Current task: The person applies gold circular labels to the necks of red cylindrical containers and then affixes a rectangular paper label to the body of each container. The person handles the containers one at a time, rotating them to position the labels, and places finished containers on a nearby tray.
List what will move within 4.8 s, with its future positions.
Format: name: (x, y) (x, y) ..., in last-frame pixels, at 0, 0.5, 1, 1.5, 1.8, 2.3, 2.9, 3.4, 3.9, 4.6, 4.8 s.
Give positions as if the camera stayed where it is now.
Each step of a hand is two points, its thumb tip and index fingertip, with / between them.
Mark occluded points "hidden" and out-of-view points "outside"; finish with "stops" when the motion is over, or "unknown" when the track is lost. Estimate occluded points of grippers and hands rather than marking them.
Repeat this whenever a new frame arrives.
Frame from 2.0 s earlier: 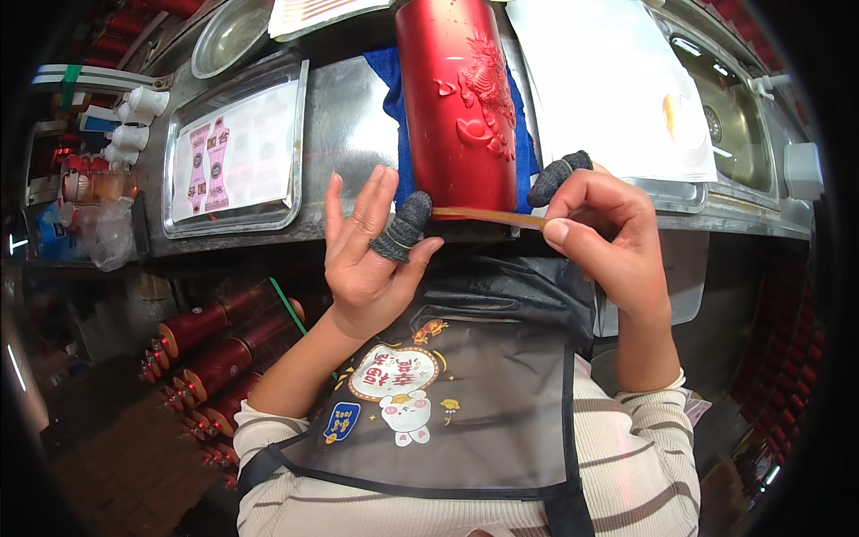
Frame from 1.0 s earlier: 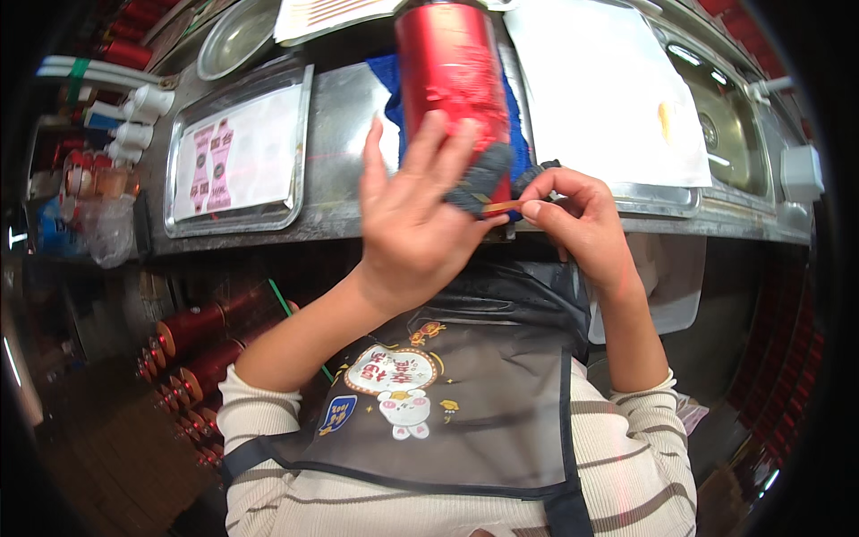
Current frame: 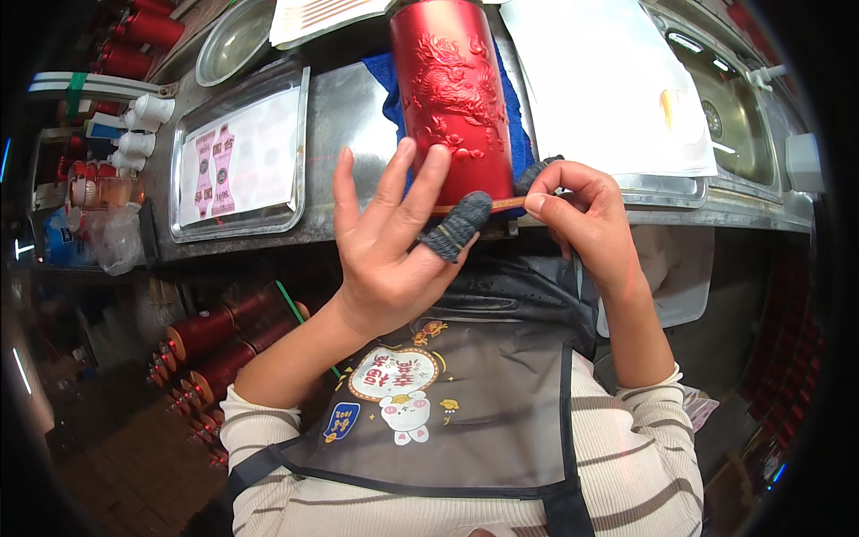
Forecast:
red bottle with dragon relief and gold lettering: (452, 107) (455, 110) (454, 108) (453, 103) (452, 107) (451, 106) (444, 103) (450, 106) (453, 112) (463, 104) (483, 106)
thin gold strip label: (499, 204) (470, 212) (464, 211) (497, 204) (465, 210) (481, 210) (438, 217) (469, 209) (468, 215) (483, 211) (481, 210)
dark plastic scraper: (575, 276) (572, 273) (559, 281) (546, 288) (530, 253) (523, 267) (515, 282) hidden hidden (523, 244) hidden
left hand: (451, 231)/(470, 200) (461, 226)/(432, 160) (441, 240)/(440, 208) (483, 210)/(474, 167) (459, 227)/(421, 159) (437, 240)/(430, 207) (451, 236)/(453, 211) (441, 223)/(440, 147) (480, 220)/(411, 122) (447, 196)/(449, 190) (450, 186)/(459, 164)
right hand: (528, 198)/(532, 207) (523, 200)/(529, 202) (477, 203)/(525, 191) (523, 208)/(524, 188) (480, 232)/(510, 181) (466, 210)/(500, 168) (503, 198)/(500, 172) (554, 215)/(550, 198) (525, 247)/(519, 235) (518, 254)/(505, 240) (521, 260)/(490, 242)

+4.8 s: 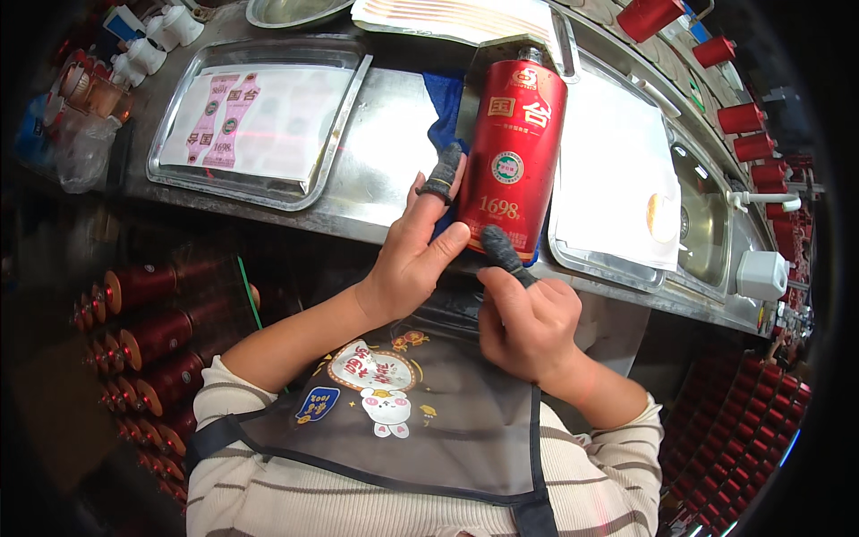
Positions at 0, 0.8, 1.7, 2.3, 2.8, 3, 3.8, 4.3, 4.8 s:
red bottle with dragon relief and gold lettering: (513, 158) (525, 152) (282, 500) (262, 494) hidden hidden hidden hidden hidden
thin gold strip label: (481, 246) (507, 216) hidden hidden hidden hidden hidden hidden hidden
plain red bottle: hidden hidden hidden hidden outside outside outside outside (522, 65)
left hand: (461, 217)/(469, 199) (542, 42)/(515, 37) (262, 512)/(265, 521) (245, 508)/(243, 519) (151, 326)/(137, 316) (266, 88)/(231, 101) outside (321, 34)/outside (504, 146)/(484, 16)
right hand: (501, 297)/(485, 276) (494, 230)/(555, 151) (401, 319)/(367, 242) (458, 274)/(442, 214) (552, 275)/(555, 219) (576, 275)/(574, 229) (569, 245)/(569, 209) (485, 246)/(524, 140) (444, 201)/(522, 93)

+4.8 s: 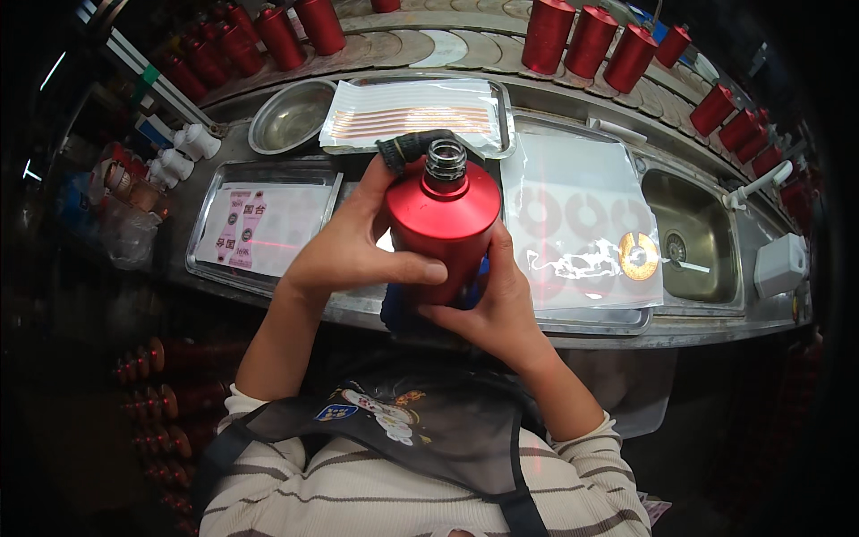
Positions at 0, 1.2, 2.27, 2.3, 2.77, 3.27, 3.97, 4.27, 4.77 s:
plain red bottle: (443, 228) (357, 234) (359, 242) (359, 243) (355, 245) (362, 239) (362, 251) (362, 251) (370, 241)
gold ring-shaped label: (639, 255) (639, 255) (652, 248) (654, 245) (671, 243) (685, 229) (450, 288) (412, 294) (392, 228)
dark plastic scraper: hidden (650, 328) (657, 298) (660, 296) (678, 287) (686, 274) (487, 365) (476, 323) (457, 255)
left hand: (444, 284)/(432, 151) (356, 298)/(332, 208) (353, 297)/(310, 226) (353, 297)/(309, 225) (365, 289)/(306, 229) (398, 281)/(336, 224) (380, 336)/(400, 304) (345, 303)/(329, 269) (339, 254)/(302, 220)
right hand: (427, 308)/(478, 206) (657, 279)/(668, 257) (665, 247)/(672, 249) (667, 245)/(673, 246) (673, 247)/(674, 255) (687, 230)/(685, 226) (457, 300)/(462, 260) (437, 307)/(432, 261) (416, 195)/(416, 142)

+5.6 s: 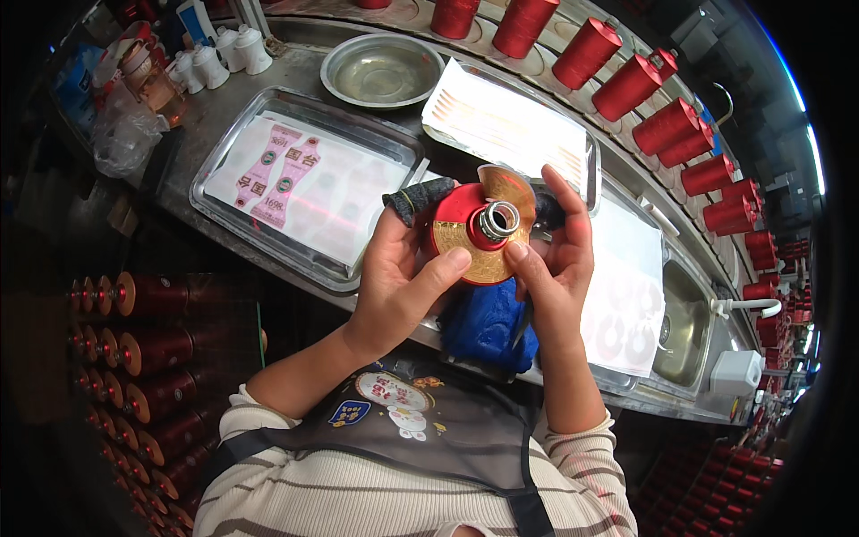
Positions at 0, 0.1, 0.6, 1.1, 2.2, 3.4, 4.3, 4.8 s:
plain red bottle: (470, 236) (470, 236) (469, 238) (470, 235) (465, 228) (448, 248) (445, 252) (442, 254)
gold ring-shaped label: (489, 232) (487, 232) (487, 232) (494, 227) (480, 218) (455, 245) stops
dark plastic scraper: (523, 311) (523, 312) (524, 318) (519, 321) (530, 297) (522, 317) (502, 342) (506, 343)
left hand: (458, 254)/(447, 183) (458, 255)/(445, 182) (472, 264)/(451, 187) (465, 302)/(455, 247) (493, 290)/(496, 269) (454, 298)/(443, 187) (445, 264)/(458, 187) (452, 278)/(451, 192)
right hand: (514, 245)/(545, 174) (510, 244)/(542, 172) (514, 238)/(539, 172) (508, 243)/(543, 175) (516, 226)/(525, 165) (500, 241)/(523, 177) (468, 274)/(488, 209) (468, 279)/(480, 216)

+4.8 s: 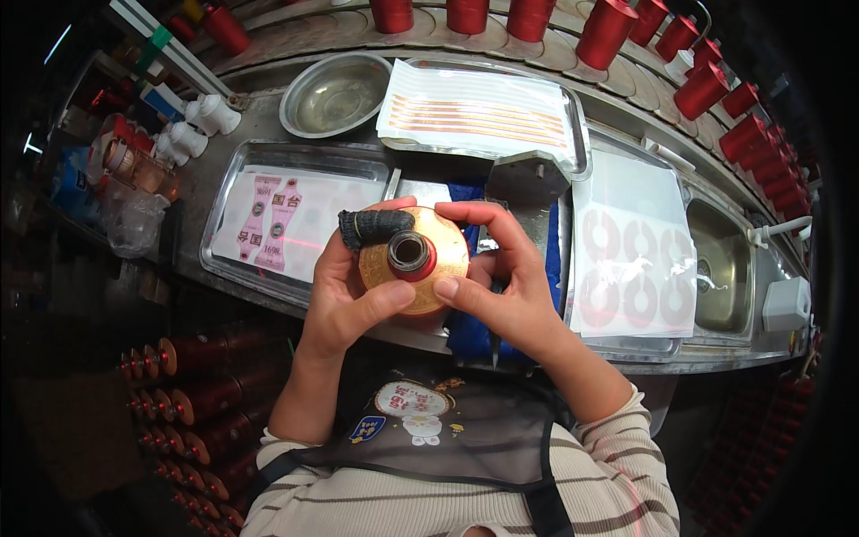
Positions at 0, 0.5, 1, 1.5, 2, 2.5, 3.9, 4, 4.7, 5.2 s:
plain red bottle: (413, 264) (412, 264) (411, 266) (418, 262) (413, 262) (420, 260) (441, 238) (447, 235) stops
gold ring-shaped label: (415, 262) (413, 261) (413, 259) (422, 257) (417, 258) (426, 253) (454, 226) stops
dark plastic scraper: (495, 342) (497, 336) (507, 300) (505, 272) (509, 211) (520, 240) (503, 265) (501, 265) (484, 277) (500, 269)
left hand: (407, 294)/(402, 203) (419, 298)/(400, 199) (420, 282)/(403, 203) (429, 280)/(417, 200) (430, 278)/(409, 203) (439, 313)/(416, 199) (475, 287)/(399, 188) (459, 300)/(431, 197) (482, 292)/(406, 201) (487, 291)/(408, 207)
right hand: (439, 285)/(444, 216) (446, 270)/(444, 210) (471, 217)/(456, 195) (495, 269)/(505, 235) (500, 203)/(511, 172) (512, 245)/(509, 214) (499, 276)/(498, 262) (496, 275)/(492, 262) (473, 287)/(471, 270) (490, 281)/(493, 266)

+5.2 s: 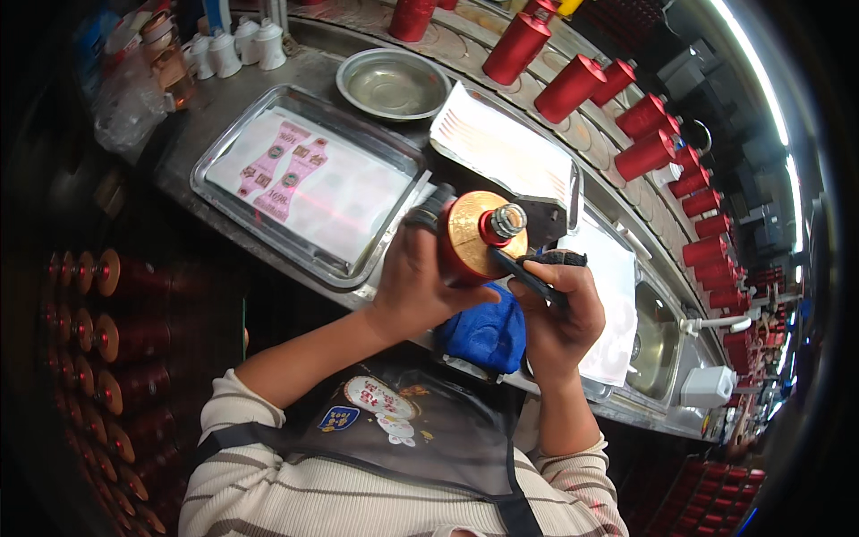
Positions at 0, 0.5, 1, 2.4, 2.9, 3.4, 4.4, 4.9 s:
plain red bottle: (476, 239) (478, 234) (472, 240) (464, 252) (468, 237) (449, 228) (501, 298) (515, 297)
gold ring-shaped label: (486, 235) (486, 224) (477, 232) (471, 250) (475, 232) (456, 214) hidden hidden
dark plastic scraper: (528, 277) (482, 279) (496, 285) (520, 192) (498, 297) (470, 289) (521, 337) (533, 358)
left hand: (492, 297)/(447, 206) (484, 282)/(470, 207) (483, 275)/(462, 203) (451, 308)/(463, 200) (464, 289)/(465, 236) (461, 282)/(429, 187) (545, 278)/(499, 242) (524, 257)/(493, 217)
right hand: (512, 285)/(527, 271) (481, 284)/(482, 272) (500, 296)/(507, 278) (508, 187)/(515, 175) (505, 313)/(498, 295) (475, 302)/(474, 289) (507, 348)/(520, 312) (533, 338)/(534, 307)

